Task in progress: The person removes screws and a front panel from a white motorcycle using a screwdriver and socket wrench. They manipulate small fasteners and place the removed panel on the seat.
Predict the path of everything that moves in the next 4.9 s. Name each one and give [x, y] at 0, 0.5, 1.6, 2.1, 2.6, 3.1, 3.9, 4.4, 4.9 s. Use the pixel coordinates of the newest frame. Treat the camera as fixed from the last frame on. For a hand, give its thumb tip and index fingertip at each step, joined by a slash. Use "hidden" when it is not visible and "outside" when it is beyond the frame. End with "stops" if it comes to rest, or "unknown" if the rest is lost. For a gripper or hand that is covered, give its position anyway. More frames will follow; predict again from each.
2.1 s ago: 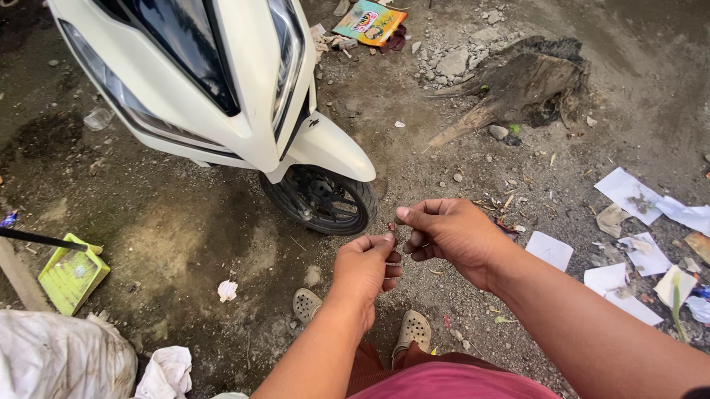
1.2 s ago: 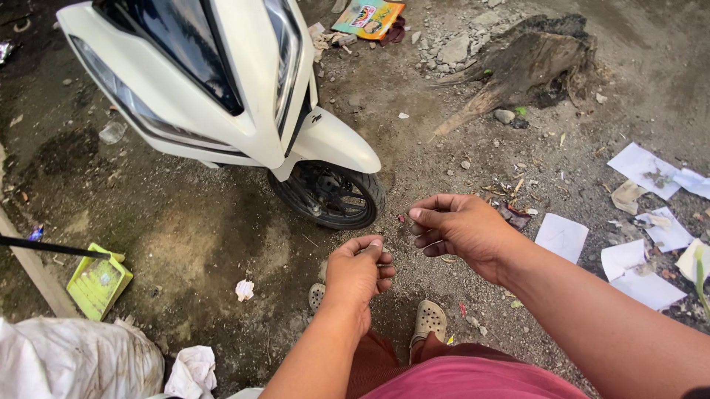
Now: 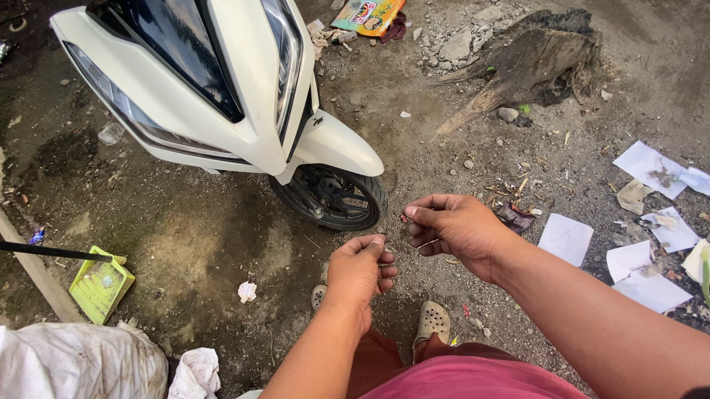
left hand: [380, 240]/[386, 242] [375, 240]/[381, 242] [367, 239]/[379, 244] [342, 243]/[351, 240] [219, 199]/[231, 196] [94, 149]/[109, 153] [97, 13]/[111, 24] [143, 0]/[153, 8] outside
right hand: [411, 210]/[408, 216] [406, 199]/[405, 219] [403, 207]/[402, 220] [378, 206]/[379, 218] [252, 170]/[259, 181] [114, 122]/[125, 133] [95, 40]/[98, 59] outside/[111, 8] outside

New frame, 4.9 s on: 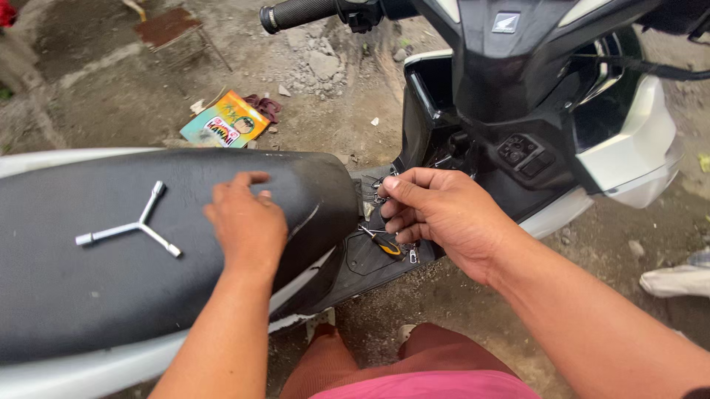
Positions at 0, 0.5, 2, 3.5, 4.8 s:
small L-shaped hex key: [243, 207] [250, 211] hidden hidden [552, 82]
left hand: [265, 199]/[262, 181] [243, 199]/[242, 184] [463, 222]/[467, 220] [512, 168]/[502, 170] [548, 87]/[547, 102]
right hand: [390, 182]/[386, 200] [363, 189]/[353, 202] [483, 221]/[468, 222] [530, 183]/[510, 179] [532, 151]/[512, 150]

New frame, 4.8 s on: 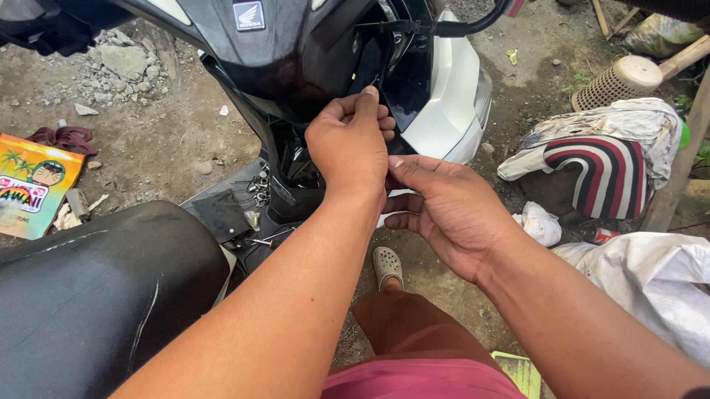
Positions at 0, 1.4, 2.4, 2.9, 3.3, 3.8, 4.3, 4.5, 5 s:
small L-shaped hex key: [374, 83] hidden hidden hidden hidden [368, 108] [379, 105] [383, 103] [370, 106]
left hand: [371, 86]/[379, 99] [356, 75]/[364, 103] [379, 80]/[389, 116] [383, 100]/[378, 109] [359, 78]/[368, 102] [358, 116]/[375, 141] [355, 107]/[379, 102] [377, 108]/[377, 132] [350, 102]/[363, 111]
right hand: [399, 162]/[379, 167] [387, 153]/[373, 168] [394, 94]/[403, 83] [393, 100]/[386, 102] [410, 97]/[402, 103] [400, 103]/[392, 95] [401, 105]/[389, 96] [401, 101]/[398, 91] [396, 101]/[390, 90]

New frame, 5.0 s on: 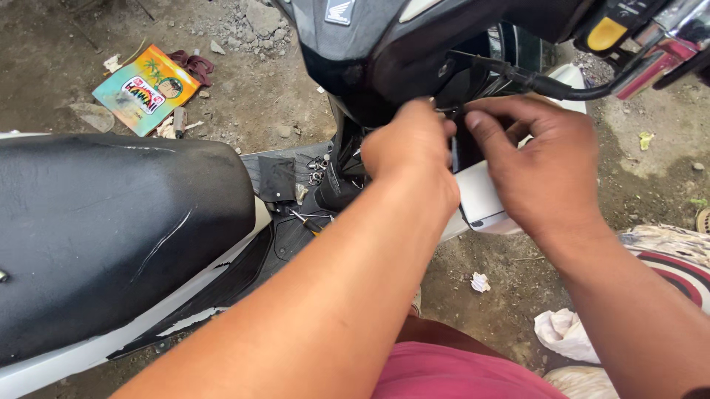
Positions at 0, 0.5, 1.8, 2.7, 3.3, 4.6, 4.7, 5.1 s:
small L-shaped hex key: [446, 110] [464, 109] [451, 115] [443, 116] [438, 117] hidden hidden hidden
left hand: [428, 97]/[436, 111] [456, 112]/[425, 130] [434, 111]/[438, 135] [450, 104]/[434, 120] [427, 117]/[438, 126] [460, 85]/[462, 123] [458, 101]/[447, 133] [470, 104]/[448, 106]
right hand: [469, 117]/[470, 102] [482, 111]/[479, 101] [476, 116]/[476, 102] [457, 127]/[460, 111] [450, 132]/[456, 108] [460, 119]/[463, 101] stops

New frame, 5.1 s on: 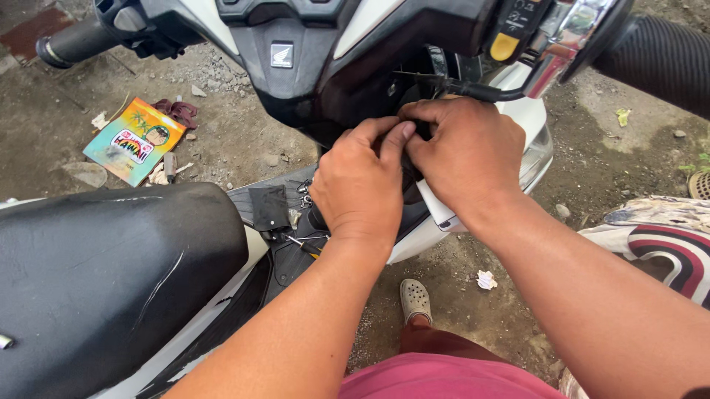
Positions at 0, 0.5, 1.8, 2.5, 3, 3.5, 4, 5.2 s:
left hand: [406, 120]/[392, 123] [374, 114]/[391, 132] [400, 113]/[393, 127] [386, 127]/[392, 153] [386, 124]/[403, 118] [392, 120]/[406, 128] [401, 132]/[392, 116] [373, 148]/[388, 152]
right hand: [409, 136]/[406, 114] [398, 136]/[408, 116] [427, 124]/[426, 115] [409, 138]/[407, 127] [407, 136]/[407, 114] [407, 127]/[411, 121] [423, 125]/[406, 116] [416, 105]/[432, 95]

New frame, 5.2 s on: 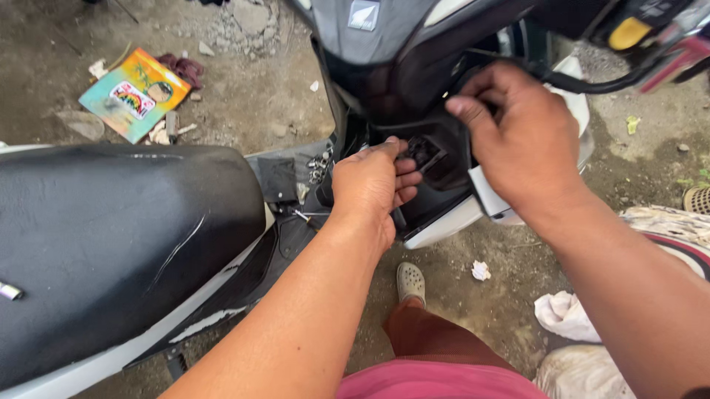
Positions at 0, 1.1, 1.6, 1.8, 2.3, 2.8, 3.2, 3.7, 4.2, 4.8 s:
small metal screw: hidden hidden hidden hidden [388, 127] hidden hidden hidden [403, 169] [344, 232]
left hand: [394, 142]/[408, 148] [374, 162]/[384, 164] [396, 140]/[406, 148] [396, 136]/[410, 138] [353, 127]/[390, 146] [353, 197]/[356, 191] [354, 204]/[359, 205] [389, 200]/[391, 200] [393, 171]/[400, 166] [327, 202]/[354, 205]
right hand: [451, 102]/[468, 93] [452, 104]/[434, 97] [423, 142]/[450, 121] [412, 139]/[430, 113] [410, 129]/[409, 119] [379, 218]/[382, 215] [377, 232]/[384, 222] [414, 209]/[416, 208] [448, 187]/[455, 188] [344, 240]/[351, 227]

